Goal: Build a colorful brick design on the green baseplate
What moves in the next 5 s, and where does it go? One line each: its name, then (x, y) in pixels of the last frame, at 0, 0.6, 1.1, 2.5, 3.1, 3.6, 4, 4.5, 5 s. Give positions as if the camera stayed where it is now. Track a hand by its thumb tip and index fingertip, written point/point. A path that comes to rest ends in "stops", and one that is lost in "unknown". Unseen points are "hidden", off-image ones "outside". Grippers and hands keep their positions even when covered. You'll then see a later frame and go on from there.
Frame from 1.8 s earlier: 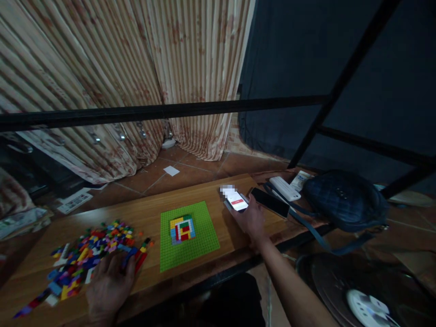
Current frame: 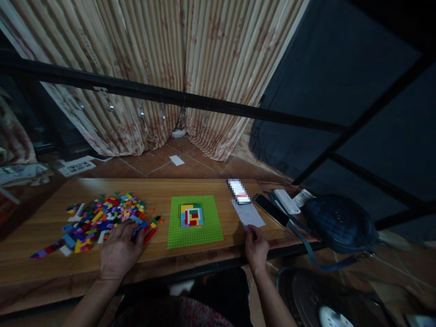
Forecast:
dark blue brick: hidden hidden hidden (158, 238) (153, 241) (219, 227) (251, 215) stops
left hand: (143, 230)/(139, 226) (134, 233)/(138, 230) (130, 234)/(136, 227) (134, 233)/(137, 228) (132, 234)/(137, 228) (135, 232)/(138, 227) (178, 236)/(181, 229) (253, 243)/(252, 232) (255, 243)/(252, 231)
right hand: (251, 229)/(248, 226) (206, 252)/(204, 247) (150, 237)/(145, 229) (159, 244)/(156, 237) (157, 245)/(154, 241) (221, 231)/(222, 226) (255, 219)/(251, 215) stops

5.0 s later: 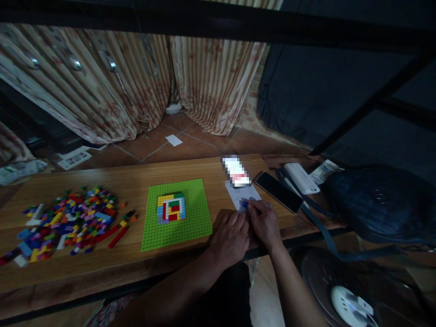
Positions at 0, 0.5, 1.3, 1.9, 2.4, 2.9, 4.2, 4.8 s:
dark blue brick: (245, 204) (245, 206) (246, 205) (247, 207) (246, 208) (250, 211) (161, 244) (156, 231)
left hand: (251, 237)/(249, 223) (251, 236)/(249, 223) (250, 237)/(248, 223) (250, 237)/(248, 223) (249, 236)/(248, 224) (249, 237)/(249, 224) (136, 263)/(143, 248) (127, 256)/(132, 240)
right hand: (250, 206)/(245, 202) (251, 207)/(246, 204) (251, 206)/(248, 202) (251, 209)/(248, 206) (251, 208)/(248, 205) (254, 212)/(251, 210) (161, 250)/(166, 239) (154, 238)/(163, 233)

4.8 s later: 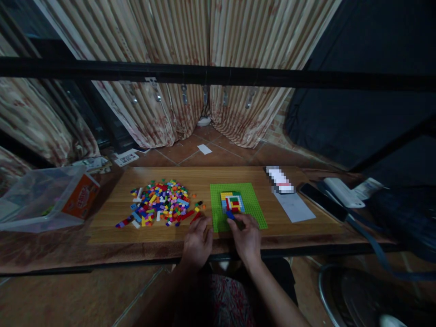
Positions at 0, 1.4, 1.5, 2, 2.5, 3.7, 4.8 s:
dark blue brick: (230, 214) (211, 218) (205, 219) hidden hidden hidden hidden
left hand: (210, 229)/(212, 219) (194, 227)/(195, 217) (186, 229)/(188, 221) (166, 231)/(166, 223) (137, 237)/(136, 229) (122, 229)/(123, 222) (217, 217)/(220, 209)
right hand: (231, 219)/(233, 218) (214, 223)/(215, 220) (207, 224)/(208, 222) (187, 220)/(190, 219) (164, 216)/(161, 215) (126, 209)/(127, 213) (229, 209)/(225, 208)

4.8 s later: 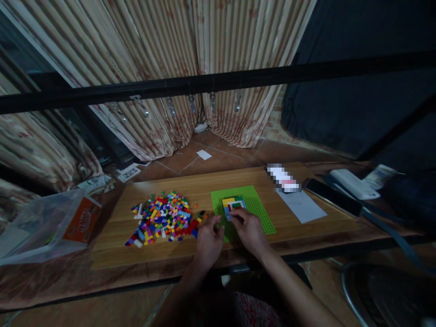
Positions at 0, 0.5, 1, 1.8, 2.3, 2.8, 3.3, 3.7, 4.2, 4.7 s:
small orange brick: hidden hidden hidden hidden (191, 207) (228, 210) stops
left hand: (221, 226)/(223, 218) (223, 224)/(227, 215) (225, 223)/(226, 216) (172, 203)/(174, 200) (191, 209)/(194, 206) (228, 217)/(232, 218) (228, 215)/(231, 217) (227, 213)/(229, 214) (226, 215)/(230, 216) (175, 241)/(179, 233)
right hand: (232, 217)/(228, 216) (230, 214)/(226, 216) (230, 218)/(226, 216) (199, 229)/(194, 227) (224, 227)/(219, 225) (258, 225)/(252, 223) (245, 209)/(243, 202) (234, 209)/(243, 200) (232, 210)/(243, 201) (232, 216)/(245, 205)

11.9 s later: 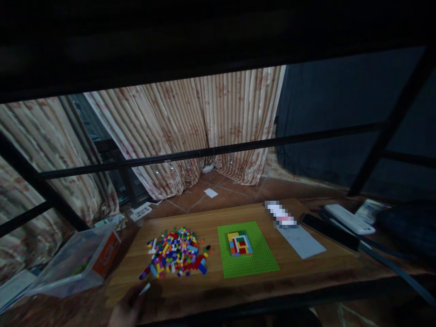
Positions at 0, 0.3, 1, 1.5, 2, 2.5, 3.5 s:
thin white brick: (144, 290) (200, 283) (238, 262) (236, 251) stops
left hand: (147, 291)/(147, 289) (198, 289)/(196, 288) (236, 259)/(238, 264) (228, 253)/(231, 252) (232, 251)/(233, 252) stops

